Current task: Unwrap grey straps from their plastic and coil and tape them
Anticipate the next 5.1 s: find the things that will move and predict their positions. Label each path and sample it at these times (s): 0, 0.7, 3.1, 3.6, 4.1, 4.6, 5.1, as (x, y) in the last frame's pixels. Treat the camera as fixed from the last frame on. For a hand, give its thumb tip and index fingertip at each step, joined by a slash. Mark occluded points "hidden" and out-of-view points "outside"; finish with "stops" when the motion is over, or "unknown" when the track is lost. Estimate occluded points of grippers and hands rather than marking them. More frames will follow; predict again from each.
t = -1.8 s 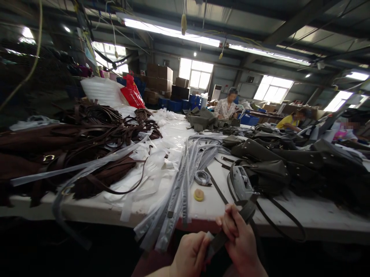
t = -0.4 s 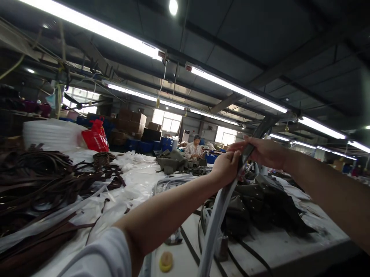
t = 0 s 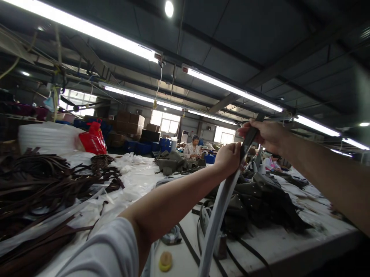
dark grey strap: (232, 177) (220, 199) hidden hidden hidden hidden hidden
long clear plastic sleeve: (217, 214) (217, 214) (143, 238) (142, 235) stops
left hand: (240, 142)/(244, 154) (235, 132)/(239, 144) (145, 250)/(144, 244) outside outside outside outside
right hand: (250, 122)/(245, 125) (239, 128)/(234, 134) (200, 260)/(200, 258) outside outside outside (160, 271)/(164, 259)

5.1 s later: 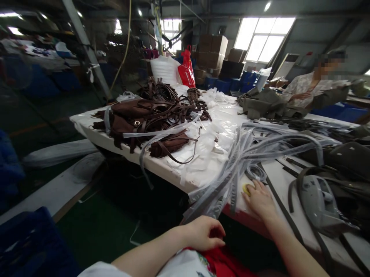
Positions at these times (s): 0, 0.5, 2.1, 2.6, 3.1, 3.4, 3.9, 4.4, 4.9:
dark grey strap: (282, 206) (282, 206) (282, 206) (282, 206) (282, 206) (283, 208) outside outside outside
long clear plastic sleeve: hidden hidden (250, 238) (251, 242) (253, 245) (260, 253) outside (257, 237) (251, 235)
left hand: (225, 249)/(226, 240) (206, 250)/(209, 242) (251, 246)/(248, 249) (256, 249)/(247, 247) (260, 262)/(248, 255) (271, 270)/(256, 266) outside (268, 258)/(256, 253) (261, 254)/(251, 244)
right hand: (244, 191)/(247, 186) (181, 202)/(178, 185) (255, 244)/(248, 236) (259, 245)/(255, 248) (295, 248)/(292, 254) (287, 250)/(284, 250) outside (323, 265)/(306, 252) (332, 269)/(315, 255)

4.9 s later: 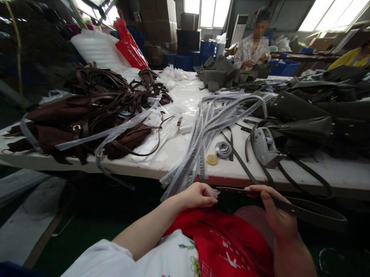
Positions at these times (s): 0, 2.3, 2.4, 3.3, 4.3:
dark grey strap: (304, 208) (269, 182) (259, 181) (264, 191) (252, 185)
long clear plastic sleeve: (213, 193) hidden hidden (223, 201) (224, 196)
right hand: (261, 192)/(252, 188) (257, 179)/(239, 176) (242, 187)/(223, 183) (278, 174)/(258, 172) (254, 174)/(237, 166)

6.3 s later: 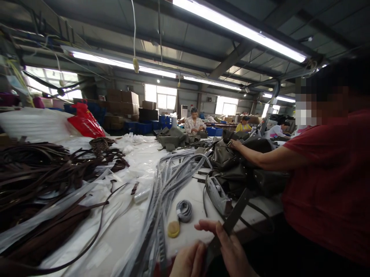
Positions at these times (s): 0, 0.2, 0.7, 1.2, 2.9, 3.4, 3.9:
dark grey strap: (225, 229) (223, 225) (237, 215) (235, 215) (164, 233) (117, 184) (146, 233)
long clear plastic sleeve: (207, 260) (214, 238) (233, 225) outside (164, 233) (117, 184) (146, 233)
left hand: (207, 241)/(207, 260) (213, 221)/(212, 242) (233, 205)/(232, 225) (237, 199)/(239, 218) (67, 181)/(82, 192) outside outside/(148, 269)
right hand: (216, 223)/(200, 225) (222, 208)/(208, 207) (241, 198)/(231, 184) (246, 188)/(241, 181) unknown

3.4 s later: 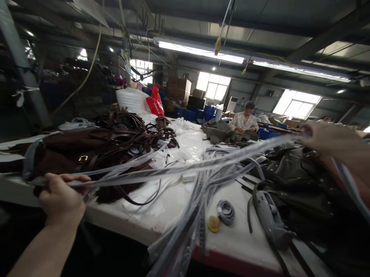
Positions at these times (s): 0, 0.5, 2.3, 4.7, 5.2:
dark grey strap: (194, 167) (204, 220) (212, 245) outside (231, 236)
long clear plastic sleeve: (194, 167) (204, 220) (212, 245) outside (231, 236)
left hand: (60, 171)/(76, 179) (206, 273)/(204, 255) (223, 261)/(220, 268) unknown
right hand: (296, 113)/(300, 122) (231, 220)/(222, 199) outside outside unknown

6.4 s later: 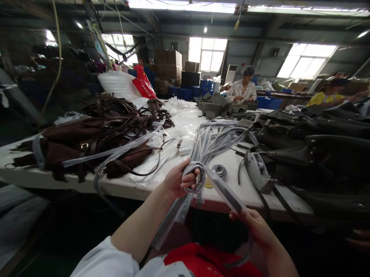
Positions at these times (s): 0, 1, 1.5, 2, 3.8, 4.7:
dark grey strap: (202, 175) (197, 162) (219, 189) (202, 186) (245, 250) (168, 245)
long clear plastic sleeve: (202, 175) (197, 162) (219, 189) (201, 186) (245, 250) (168, 245)
left hand: (190, 161)/(200, 173) (204, 172)/(203, 165) unknown

